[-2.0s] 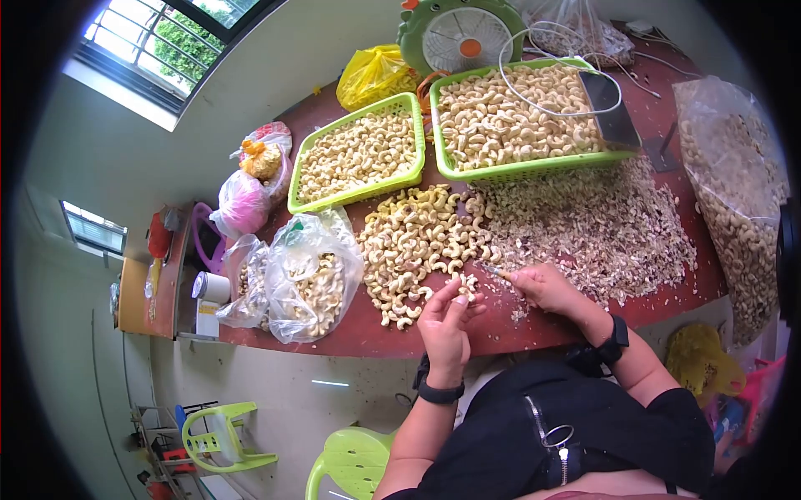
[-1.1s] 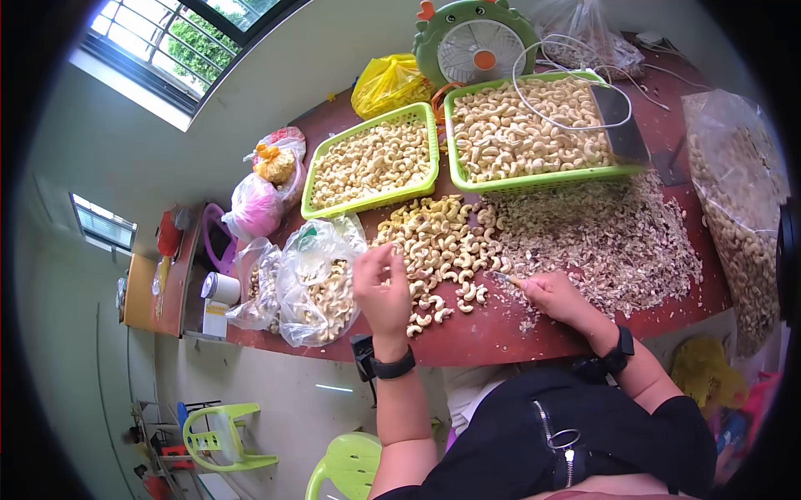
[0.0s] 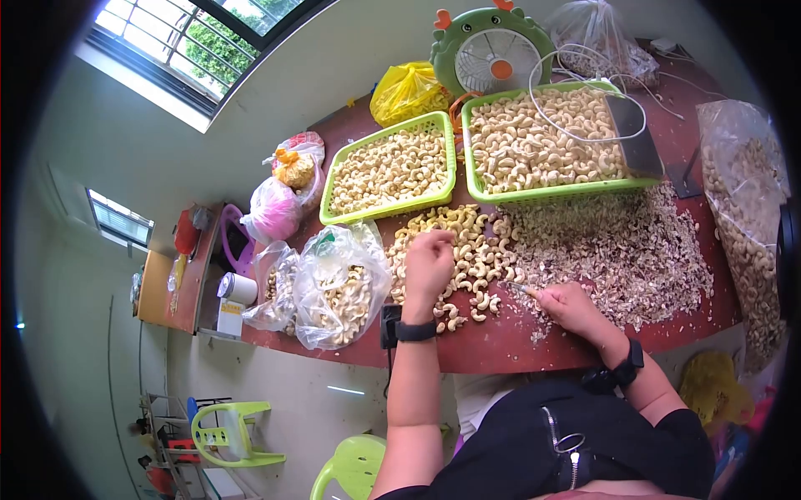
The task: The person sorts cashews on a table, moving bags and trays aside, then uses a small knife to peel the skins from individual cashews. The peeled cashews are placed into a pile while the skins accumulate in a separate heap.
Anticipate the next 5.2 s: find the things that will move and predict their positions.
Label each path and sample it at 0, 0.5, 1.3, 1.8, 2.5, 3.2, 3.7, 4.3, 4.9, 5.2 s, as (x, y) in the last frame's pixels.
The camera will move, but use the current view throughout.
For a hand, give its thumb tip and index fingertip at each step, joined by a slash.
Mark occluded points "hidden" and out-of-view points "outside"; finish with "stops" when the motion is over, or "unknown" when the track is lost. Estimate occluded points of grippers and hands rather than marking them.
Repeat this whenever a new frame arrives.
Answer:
left hand: (444, 242)/(448, 236) (473, 266)/(472, 258) (472, 229)/(475, 230) (464, 240)/(465, 235) (430, 221)/(423, 220) (372, 257)/(373, 251) (321, 282)/(316, 276) (395, 302)/(392, 289) (408, 299)/(406, 298) (427, 289)/(418, 284)

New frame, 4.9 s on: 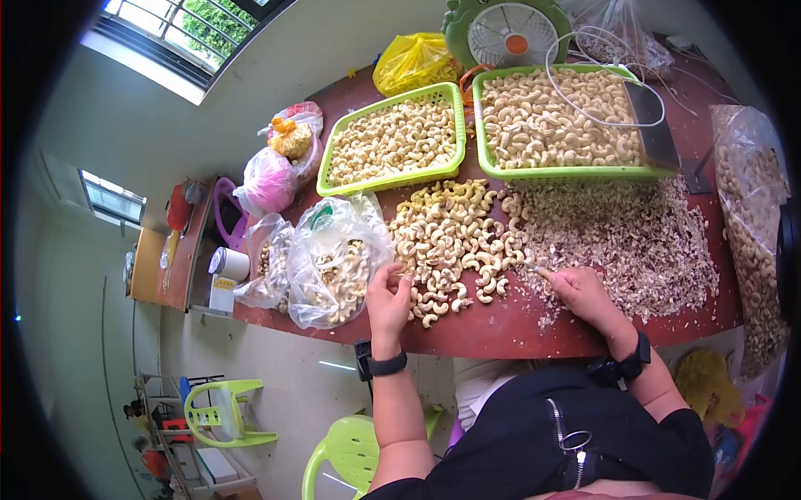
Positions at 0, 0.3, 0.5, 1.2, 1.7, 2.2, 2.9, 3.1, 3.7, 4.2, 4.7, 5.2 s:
small wooden-handled knife: (542, 271) (542, 271) (543, 271) (544, 271) (542, 273) (544, 272) (547, 267) (556, 267) (548, 270) (546, 271) (551, 268) (556, 253)
left hand: (411, 277)/(409, 276) (431, 267)/(421, 261) (427, 267)/(419, 265) (377, 276)/(385, 284) (426, 288)/(421, 281) (341, 259)/(344, 264) (231, 269)/(239, 258) (230, 258)/(244, 266) (318, 277)/(316, 274) (332, 277)/(329, 272) (234, 277)/(220, 274) (390, 328)/(371, 319)
right hand: (552, 279)/(564, 294) (552, 279)/(564, 295) (552, 279)/(564, 295) (552, 277)/(563, 294) (549, 279)/(563, 296) (550, 278)/(561, 294) (555, 270)/(561, 293) (559, 270)/(564, 295) (554, 275)/(563, 296) (555, 276)/(564, 297) (556, 272)/(563, 293) (563, 256)/(569, 272)

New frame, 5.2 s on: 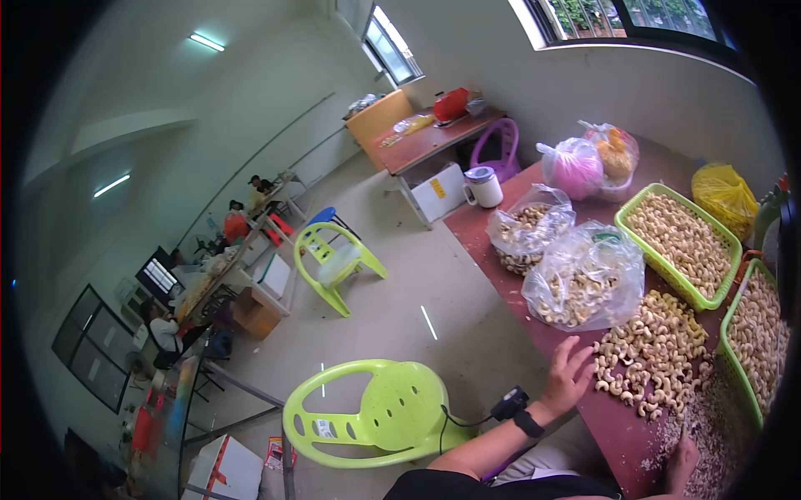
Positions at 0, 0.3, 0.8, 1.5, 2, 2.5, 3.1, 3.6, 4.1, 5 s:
left hand: (592, 365)/(591, 346) (608, 370)/(604, 345) (613, 371)/(608, 345) (611, 370)/(607, 348) (552, 288)/(546, 271) (578, 316)/(582, 307) (532, 279)/(541, 273) (617, 313)/(631, 275) (610, 389)/(621, 376) (632, 481)/(643, 472)
right hand: (687, 437)/(676, 452) (682, 438)/(671, 453) (678, 441)/(667, 455) (657, 456)/(675, 435) (682, 438)/(672, 455) (684, 442)/(684, 442) (710, 435)/(726, 421) (714, 427)/(722, 411) (709, 439)/(710, 434) outside

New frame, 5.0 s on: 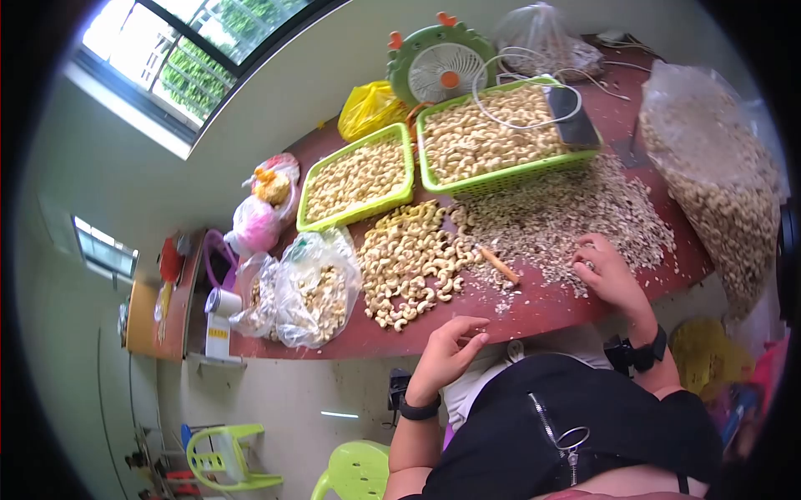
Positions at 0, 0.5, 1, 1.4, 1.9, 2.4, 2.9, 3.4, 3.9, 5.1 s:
small wooden-handled knife: (498, 265) (488, 255) (470, 255) (446, 275) (455, 270) (488, 222) (471, 246) (469, 245) (472, 248) (487, 232)
left hand: (486, 337)/(487, 322) (510, 274)/(501, 256) (478, 273)/(470, 268) (437, 282)/(430, 269) (456, 276)/(456, 267) (470, 254)/(471, 238) (472, 243)/(478, 238) (468, 238)/(474, 234) (478, 242)/(483, 235) (457, 218)/(460, 212)
right hand: (581, 267)/(581, 263) (548, 291)/(549, 283) (506, 292)/(505, 281) (489, 277)/(489, 256) (464, 279)/(459, 269) (498, 226)/(495, 239) (485, 243)/(485, 256) (487, 241)/(483, 228) (486, 240)/(481, 232) (500, 228)/(503, 244)

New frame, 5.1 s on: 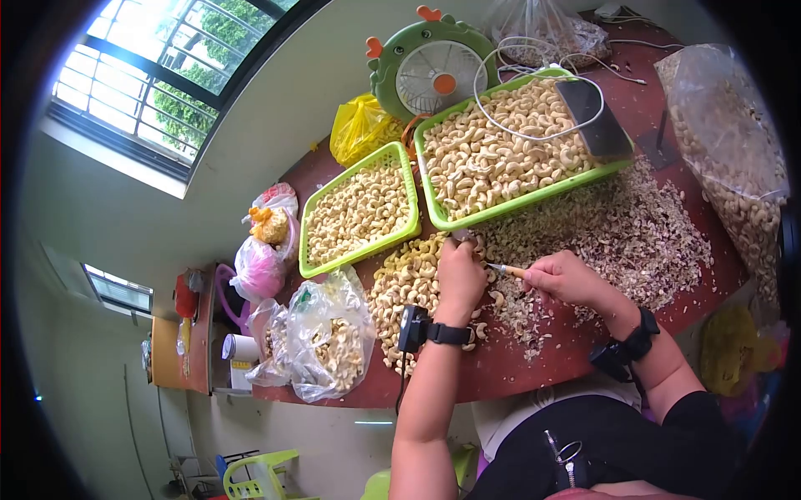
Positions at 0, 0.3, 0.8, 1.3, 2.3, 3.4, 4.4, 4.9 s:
small wooden-handled knife: (509, 270) (499, 275) (465, 315) (472, 315) (473, 317) (486, 315) (493, 313) (498, 305)
cashew nut: hidden (450, 282) (444, 311) (450, 307) (453, 311) (465, 307) (468, 306) (482, 302)
left hand: (474, 256)/(476, 249) (449, 286)/(447, 274) (444, 318)/(437, 305) (450, 318)/(446, 299) (455, 319)/(449, 303) (465, 316)/(462, 295) (471, 317)/(465, 303) (478, 313)/(474, 302)
right hand: (526, 276)/(530, 292) (511, 280)/(516, 300) (478, 317)/(489, 337) (481, 315)/(490, 334) (483, 319)/(493, 337) (499, 316)/(512, 336) (504, 318)/(514, 328) (508, 314)/(519, 325)

